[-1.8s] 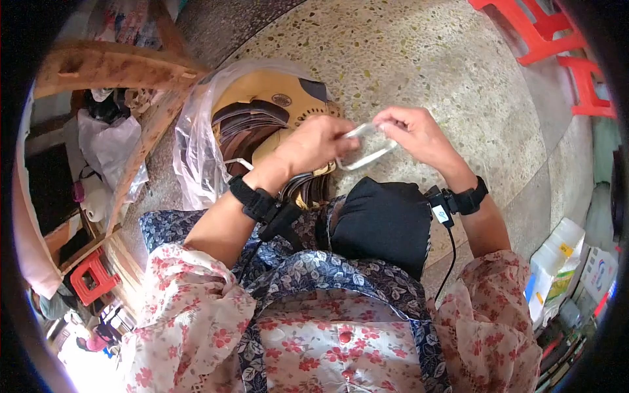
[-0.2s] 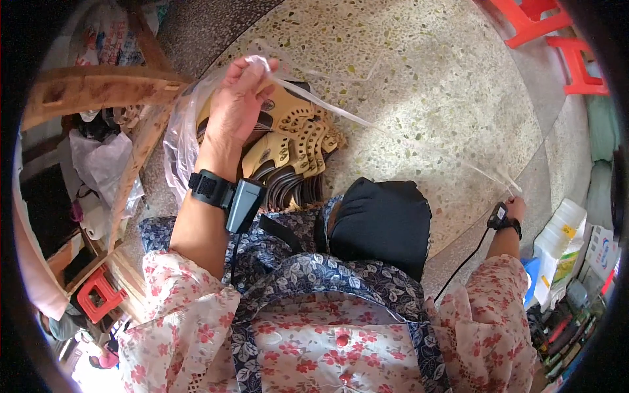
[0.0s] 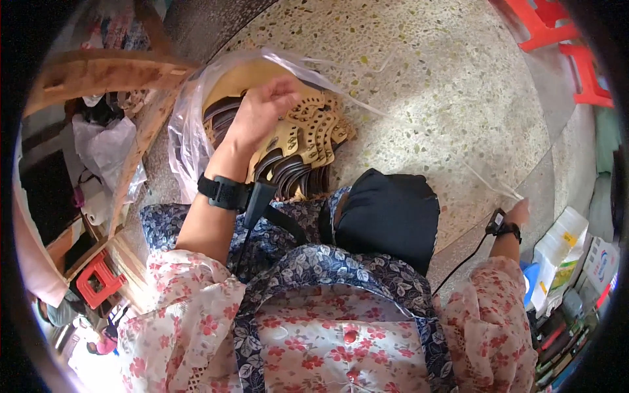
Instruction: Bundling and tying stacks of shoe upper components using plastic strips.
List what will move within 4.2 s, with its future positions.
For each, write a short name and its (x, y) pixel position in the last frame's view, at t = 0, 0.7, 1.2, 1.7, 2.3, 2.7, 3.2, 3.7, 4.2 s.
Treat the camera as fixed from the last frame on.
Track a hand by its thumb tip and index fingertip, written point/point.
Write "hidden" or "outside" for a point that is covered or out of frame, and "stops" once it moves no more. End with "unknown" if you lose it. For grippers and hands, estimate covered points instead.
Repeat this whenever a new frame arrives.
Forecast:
white plastic strip: (393, 119) (466, 156) stops
stack of tan shoe uppers: (300, 152) (291, 152) (307, 145) (332, 161) (402, 129) (410, 123) (415, 123) (409, 120) (366, 116)
left hand: (293, 96)/(293, 86) (275, 189)/(261, 143) (296, 207)/(281, 151) (313, 223)/(305, 168) (363, 185)/(363, 125) (383, 147)/(371, 114) (385, 139)/(378, 109) (376, 143)/(379, 109) (275, 166)/(282, 149)
right hand: (515, 203)/(520, 204) (345, 171)/(335, 152) unknown

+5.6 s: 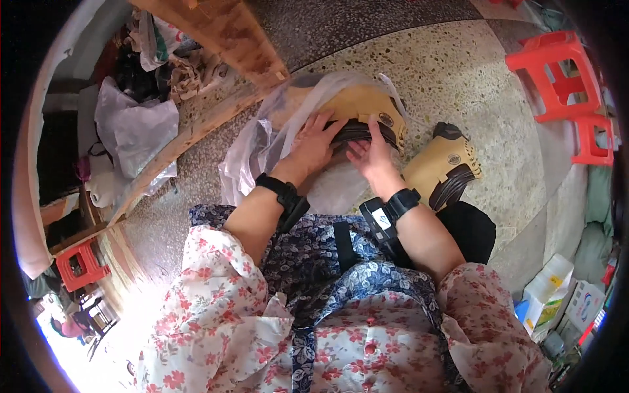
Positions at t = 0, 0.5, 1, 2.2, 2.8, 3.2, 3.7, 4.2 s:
stack of tan shoe uppers: (354, 110) (353, 125) (380, 141) (438, 162) (414, 150) (402, 159) stops
stack of tan shoe uppers: hidden (305, 177) (302, 170) (325, 170) (312, 164) (312, 164) (320, 163) (324, 159)
left hand: (336, 148)/(345, 119) (313, 109)/(303, 94) (314, 124)/(312, 115) (342, 154)/(336, 141) (403, 212)/(413, 176) (395, 209)/(407, 178) (305, 190)/(300, 168) (305, 176)/(292, 145)
right hand: (373, 116)/(361, 128) (377, 124)/(373, 123) (433, 116)/(416, 113) (467, 158)/(461, 150) (424, 157)/(427, 167) (417, 169)/(416, 146) (420, 162)/(415, 136) (429, 164)/(427, 140)

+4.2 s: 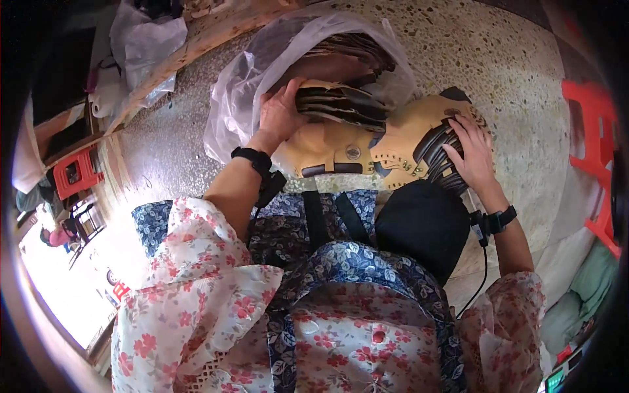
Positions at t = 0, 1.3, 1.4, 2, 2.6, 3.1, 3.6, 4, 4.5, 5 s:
stack of tan shoe uppers: (336, 103) (477, 159) (477, 159) (459, 160) (446, 150) (453, 156) stops
tan shoe upper: (329, 150) (329, 150) (329, 150) (329, 150) (329, 150) (331, 140) (305, 121) (369, 92) (535, 133) (488, 170)
left hand: (311, 116)/(304, 80) (447, 193)/(469, 152) (446, 193)/(467, 152) (430, 172)/(441, 137) (420, 153)/(422, 130) (313, 139)/(316, 110) (274, 134)/(282, 127) (310, 123)/(321, 103) (263, 109)/(268, 82) (158, 267)/(155, 250)
right hand: (447, 147)/(453, 121) (499, 193)/(473, 152) (498, 194)/(472, 153) (475, 173)/(467, 158) (465, 160)/(476, 157) (501, 185)/(515, 179) (494, 158)/(501, 142) (432, 160)/(430, 134) (572, 125)/(570, 106) (501, 154)/(494, 134)

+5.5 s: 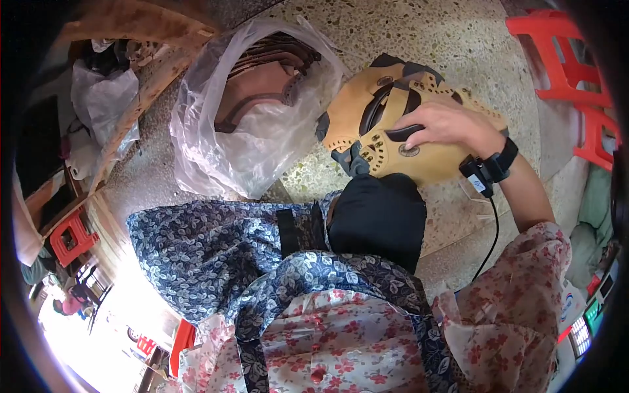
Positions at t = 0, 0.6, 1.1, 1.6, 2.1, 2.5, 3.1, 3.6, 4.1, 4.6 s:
tan shoe upper: (440, 138) (430, 130) (423, 155) stops
left hand: (180, 322)/(173, 308) (194, 316)/(187, 303) (195, 324)/(185, 312) (195, 282)/(189, 270) (154, 252)/(144, 237) (137, 223)/(122, 205) (207, 199)/(212, 187) (174, 205)/(168, 187) (172, 202)/(170, 184) (140, 263)/(122, 246)
right hand: (413, 146)/(400, 128) (389, 162)/(376, 141) (383, 155)/(373, 127) (338, 137)/(331, 120) (307, 205)/(301, 189) (204, 323)/(184, 310) (203, 325)/(193, 308) (222, 355)/(208, 353) (205, 346)/(185, 336) (230, 320)/(209, 324)

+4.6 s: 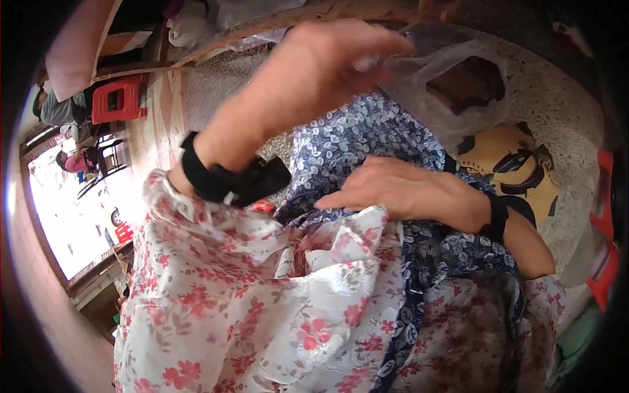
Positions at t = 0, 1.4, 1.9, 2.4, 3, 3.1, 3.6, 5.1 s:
stack of tan shoe uppers with brown lining: (464, 86) (453, 82) (446, 80) (446, 89) (522, 95) (539, 117) (547, 147) (516, 159)
left hand: (368, 79)/(388, 49) (423, 89)/(429, 65) (423, 78)/(434, 53) (422, 84)/(426, 70) (504, 82)/(501, 70) (517, 98)/(514, 88) (544, 131)/(540, 129) (497, 159)/(498, 134)
right hand: (357, 212)/(327, 205) (462, 97)/(473, 68) (459, 101)/(465, 78) (466, 107)/(467, 92) (550, 162)/(553, 140) (553, 156)/(555, 133) (562, 152)/(556, 141) (528, 186)/(525, 174)

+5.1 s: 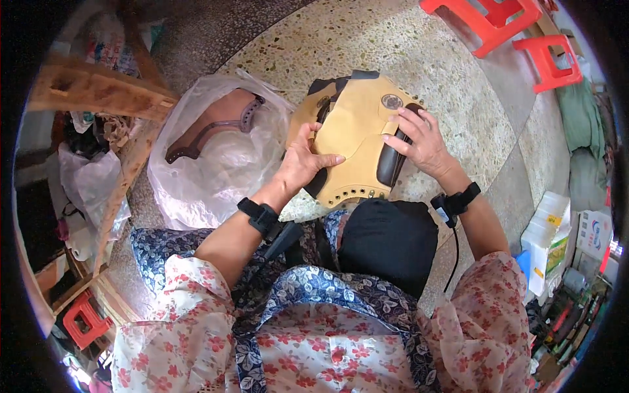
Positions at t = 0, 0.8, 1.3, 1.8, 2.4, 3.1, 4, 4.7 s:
stack of tan shoe uppers with brown lining: (216, 120) (216, 120) (224, 109) (226, 112) (211, 140) (377, 45) (388, 121) (395, 77)
left hand: (344, 158)/(328, 130) (350, 160)/(331, 140) (208, 126)/(197, 111) (221, 121)/(214, 107) (204, 148)/(208, 137) (310, 34)/(316, 15) (329, 51)/(340, 30) (302, 80)/(306, 46)
right hand: (403, 142)/(386, 139) (394, 145)/(414, 108) (395, 147)/(416, 113) (395, 145)/(417, 113) (390, 142)/(412, 109) (381, 145)/(402, 110) (381, 149)/(401, 110) (382, 155)/(401, 116)

